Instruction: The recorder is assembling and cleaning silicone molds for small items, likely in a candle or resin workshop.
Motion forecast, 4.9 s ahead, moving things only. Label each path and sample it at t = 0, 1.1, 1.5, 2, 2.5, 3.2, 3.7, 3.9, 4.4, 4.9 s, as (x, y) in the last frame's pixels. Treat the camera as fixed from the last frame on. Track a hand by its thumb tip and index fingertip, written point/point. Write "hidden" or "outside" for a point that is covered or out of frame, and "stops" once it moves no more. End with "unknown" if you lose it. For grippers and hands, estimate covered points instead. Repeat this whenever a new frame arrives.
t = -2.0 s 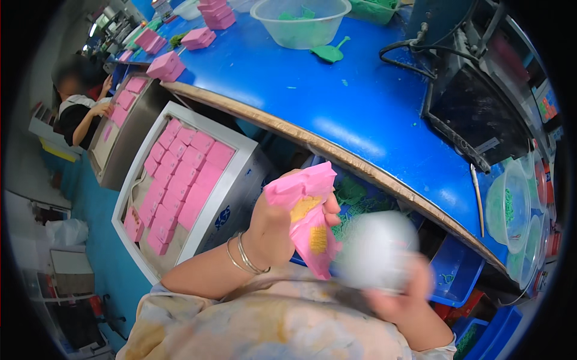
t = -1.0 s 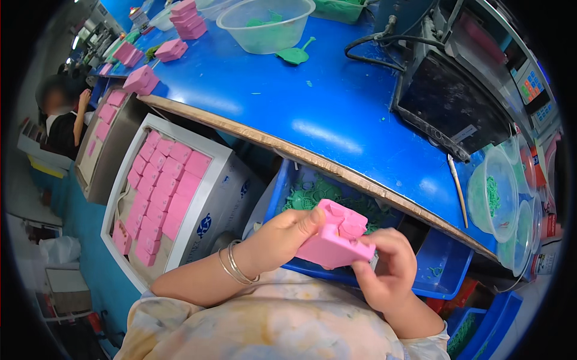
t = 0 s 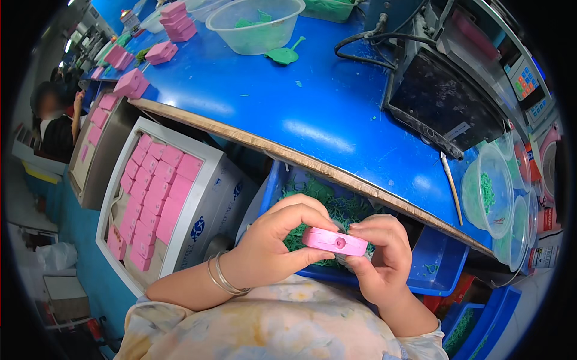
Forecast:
pink silicone mold: (335, 241) (332, 248) (331, 244) (333, 246) (338, 244) (304, 239) (270, 182) (287, 180) (296, 152) (292, 109)
pink silicone mold: (475, 34) (475, 34) (475, 34) (475, 34) (475, 34) (475, 34) (475, 34) (475, 34) (472, 167) (381, 116)
clear plastic plate: (466, 66) (466, 66) (466, 66) (466, 66) (466, 66) (466, 66) (466, 66) (465, 67) (417, 199) (353, 221)
left hand: (326, 254)/(331, 230) (322, 262)/(320, 239) (320, 250)/(321, 235) (312, 245)/(317, 236) (316, 257)/(324, 217) (290, 291)/(337, 192) (250, 204)/(309, 151) (273, 211)/(319, 142) (327, 225)/(287, 91) (297, 140)/(283, 79)
right hand: (342, 256)/(354, 234) (338, 265)/(347, 240) (332, 255)/(341, 234) (329, 254)/(339, 234) (360, 226)/(355, 222) (537, 134)/(499, 105) (517, 163)/(480, 143) (525, 120)/(496, 105) (457, 281)/(429, 213) (383, 279)/(360, 229)

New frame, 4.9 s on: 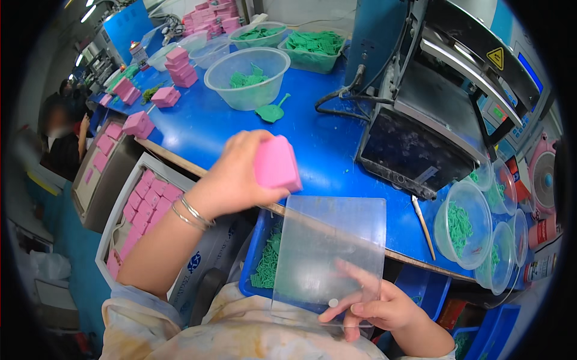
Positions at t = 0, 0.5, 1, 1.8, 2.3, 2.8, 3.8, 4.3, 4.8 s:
pink silicone mold: (275, 166) (357, 250) (351, 254) (467, 118) (455, 83) hidden hidden hidden hidden
pink silicone mold: (340, 177) (264, 150) (264, 150) (284, 183) (281, 182) (281, 182) (275, 178) (262, 194) (141, 235)
clear plastic plate: (330, 261) (355, 255) (349, 260) (451, 170) (447, 111) (445, 117) (451, 127) (435, 125) (435, 125)
left hand: (279, 192)/(268, 138) (329, 264)/(343, 257) (332, 277)/(347, 261) (279, 207)/(273, 174) (274, 206)/(269, 175) (275, 205)/(268, 175) (271, 200)/(263, 170) (269, 212)/(263, 160) (150, 241)/(128, 222)
right hand: (353, 311)/(335, 268) (337, 309)/(323, 288) (336, 311)/(321, 295) (501, 228)/(463, 177) (496, 154)/(467, 161) (486, 150)/(459, 160) (475, 135)/(450, 148) (413, 178)/(387, 198) (360, 227)/(367, 237)

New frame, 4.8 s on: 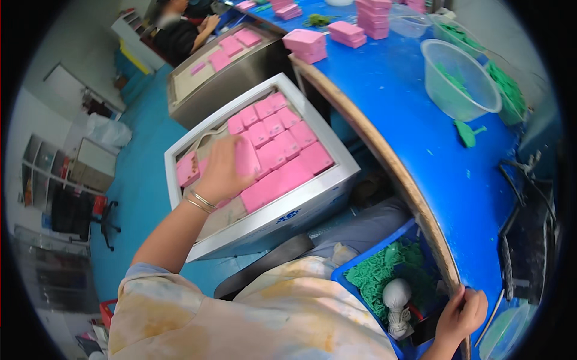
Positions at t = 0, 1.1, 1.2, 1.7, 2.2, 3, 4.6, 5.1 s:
pink silicone mold: (244, 157) (223, 158) hidden hidden hidden hidden hidden hidden
pink silicone mold with round hole: (302, 135) (302, 135) (302, 135) (302, 135) (296, 128) (441, 315) (428, 286) (423, 325)
left hand: (254, 170)/(239, 138) (286, 163)/(275, 150) (309, 149)/(300, 118) (310, 136)/(306, 114) (298, 123)/(295, 111) (449, 313)/(474, 273) (419, 313)/(445, 270) (410, 341)/(451, 307)
right hand: (464, 287)/(463, 298) (464, 283)/(465, 292) (463, 283)/(466, 292) (459, 290)/(459, 299) (460, 286)/(462, 294) (424, 339)/(444, 302) (483, 303)/(464, 297) (440, 340)/(431, 323)

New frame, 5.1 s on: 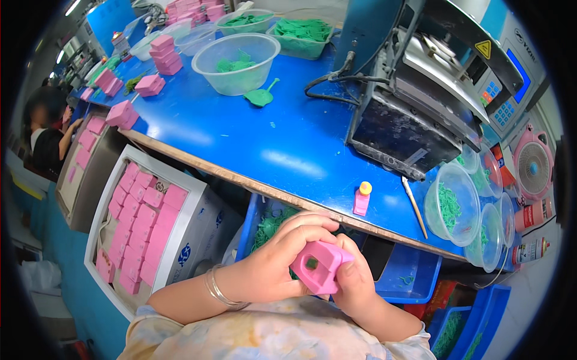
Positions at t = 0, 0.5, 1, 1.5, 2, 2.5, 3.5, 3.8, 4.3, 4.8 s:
pink silicone mold with round hole: (320, 266) (267, 235) (287, 250) (290, 248) (295, 253) (297, 253) (302, 255) (302, 254) (301, 253) (285, 173)
green wax ring casting: hidden (271, 226) (286, 237) (298, 245) (302, 245) (304, 253) (304, 258) (304, 260) (308, 261) (362, 225)
left hand: (328, 286)/(330, 235) (240, 187)/(282, 204) (266, 204)/(301, 217) (272, 199)/(314, 218) (280, 211)/(315, 228) (276, 213)/(317, 228) (297, 237)/(307, 203) (297, 239)/(303, 202) (298, 245)/(298, 199) (307, 187)/(262, 132)
right hand: (340, 269)/(327, 260) (290, 275)/(309, 256) (292, 279)/(290, 258) (323, 240)/(315, 241) (320, 231)/(309, 240) (324, 254)/(326, 246) (310, 268)/(307, 255) (313, 262)/(312, 254) (322, 267)/(316, 250) (367, 236)/(346, 220)

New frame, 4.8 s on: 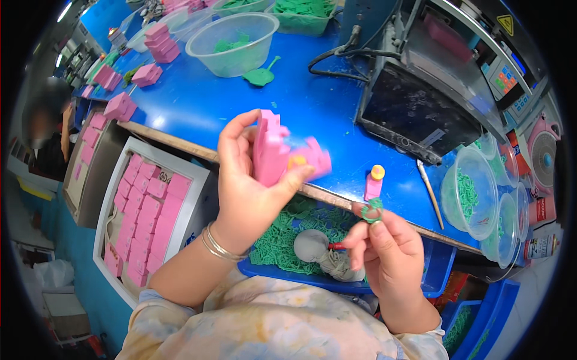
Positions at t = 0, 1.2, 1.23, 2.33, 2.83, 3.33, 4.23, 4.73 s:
pink silicone mold with round hole: (284, 155) (297, 137) stops
green wax ring casting: (372, 212) (334, 246) (334, 246) (333, 249) (333, 250) (333, 249) (323, 232) (328, 252)
left hand: (310, 170)/(257, 111) (331, 246)/(330, 270) (331, 246)/(329, 270) (327, 251)/(327, 275) (327, 251)/(328, 274) (326, 252)/(328, 272) (323, 246)/(332, 235) (313, 250)/(326, 240)
right hand: (378, 226)/(354, 207) (338, 247)/(345, 226) (339, 246)/(345, 226) (345, 247)/(338, 227) (345, 247)/(336, 227) (341, 248)/(336, 227) (331, 252)/(330, 252) (328, 242)/(321, 259)

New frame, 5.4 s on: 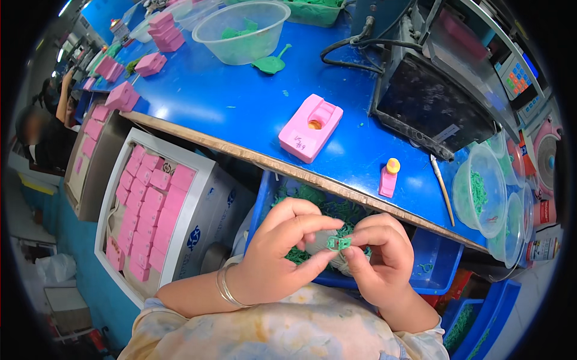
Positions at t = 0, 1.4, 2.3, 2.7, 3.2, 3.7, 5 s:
pink silicone mold with round hole: (311, 128) (311, 128) (311, 128) (311, 128) (332, 182) (236, 223) (308, 259)
green wax ring casting: (339, 243) (342, 243) (343, 243) (514, 220) hidden hidden hidden
left hand: (327, 250)/(337, 227) (332, 262)/(337, 246) (326, 257)/(324, 248) (326, 225)/(319, 203) (325, 210)/(317, 166) (214, 197)/(239, 204) (298, 248)/(320, 225)
right hand: (342, 248)/(346, 239) (343, 248)/(348, 236) (352, 243)/(347, 240) (509, 220)/(514, 214) (477, 227)/(487, 193) (328, 259)/(343, 233) (319, 246)/(328, 219)

